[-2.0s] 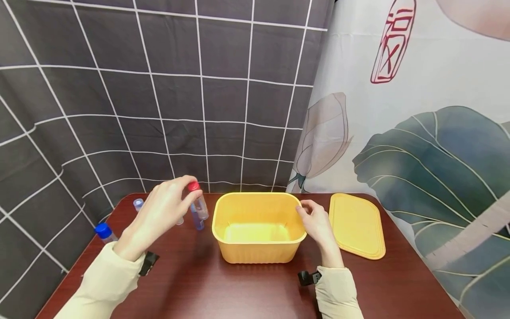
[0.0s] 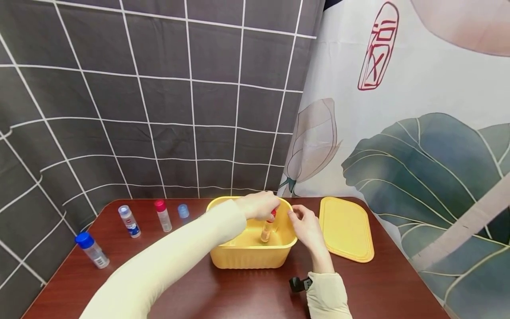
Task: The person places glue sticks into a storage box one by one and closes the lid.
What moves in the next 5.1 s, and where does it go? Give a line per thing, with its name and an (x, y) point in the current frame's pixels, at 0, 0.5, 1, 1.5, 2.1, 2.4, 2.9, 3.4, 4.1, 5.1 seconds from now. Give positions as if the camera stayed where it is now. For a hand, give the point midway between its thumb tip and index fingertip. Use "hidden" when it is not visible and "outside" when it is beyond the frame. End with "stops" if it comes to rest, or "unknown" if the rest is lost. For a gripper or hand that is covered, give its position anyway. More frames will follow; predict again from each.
red-capped glue stick: (269, 226) (276, 226) stops
left hand: (275, 219) (280, 220) (286, 220) (284, 213) (257, 191) (229, 185) (199, 196) (192, 208) (189, 209) (185, 201)

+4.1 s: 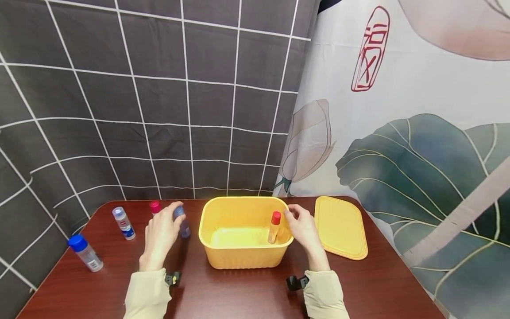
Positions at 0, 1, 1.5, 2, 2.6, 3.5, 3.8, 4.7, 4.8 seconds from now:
light blue glue stick: (182, 222) (184, 212) (188, 208) (206, 211) (219, 217) (255, 224) (260, 223) (265, 226) (265, 226)
left hand: (185, 210) (181, 201) (182, 198) (201, 202) (222, 207) (264, 218) (268, 217) (271, 220) (271, 220)

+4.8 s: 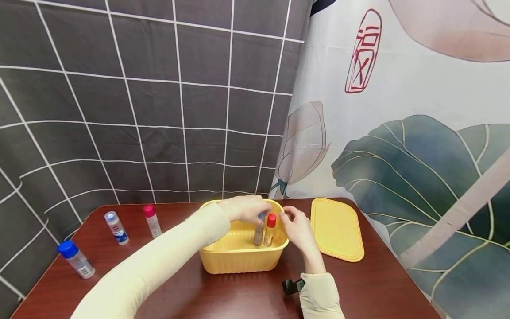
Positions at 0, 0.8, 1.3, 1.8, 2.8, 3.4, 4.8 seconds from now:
left hand: (267, 223) (269, 225) (269, 223) (263, 212) (200, 201) (166, 196) (151, 207)

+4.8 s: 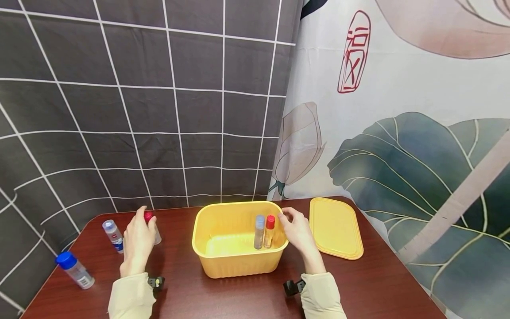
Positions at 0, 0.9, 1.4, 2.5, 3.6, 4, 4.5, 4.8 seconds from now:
pink-capped glue stick: (153, 227) (154, 224) (159, 215) (185, 212) (222, 233) (228, 231) (239, 230) (244, 231)
left hand: (150, 213) (152, 210) (157, 202) (186, 204) (231, 226) (238, 226) (246, 224) (249, 224)

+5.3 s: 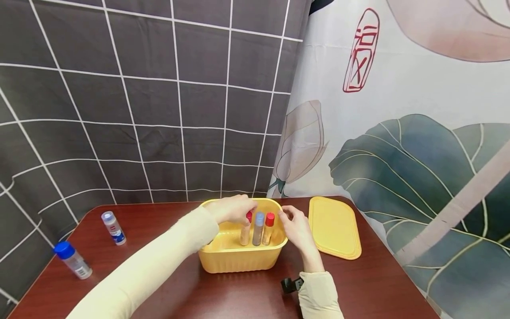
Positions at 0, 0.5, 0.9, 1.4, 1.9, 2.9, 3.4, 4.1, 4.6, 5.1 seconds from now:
left hand: (253, 222) (256, 224) (256, 224) (256, 225) (249, 215) (165, 219) (118, 227) (87, 236) (82, 239) (79, 244)

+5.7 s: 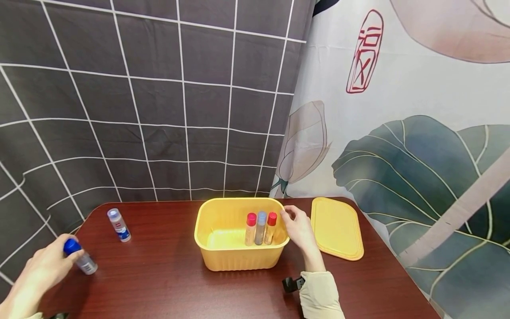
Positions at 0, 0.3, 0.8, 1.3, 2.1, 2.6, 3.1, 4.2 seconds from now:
glue stick with dark blue cap: (80, 256) (81, 257) (85, 246) (112, 222) (174, 197) (208, 197) (230, 214) (238, 228)
left hand: (77, 249) (76, 249) (84, 237) (117, 216) (184, 190) (218, 190) (240, 210) (246, 225)

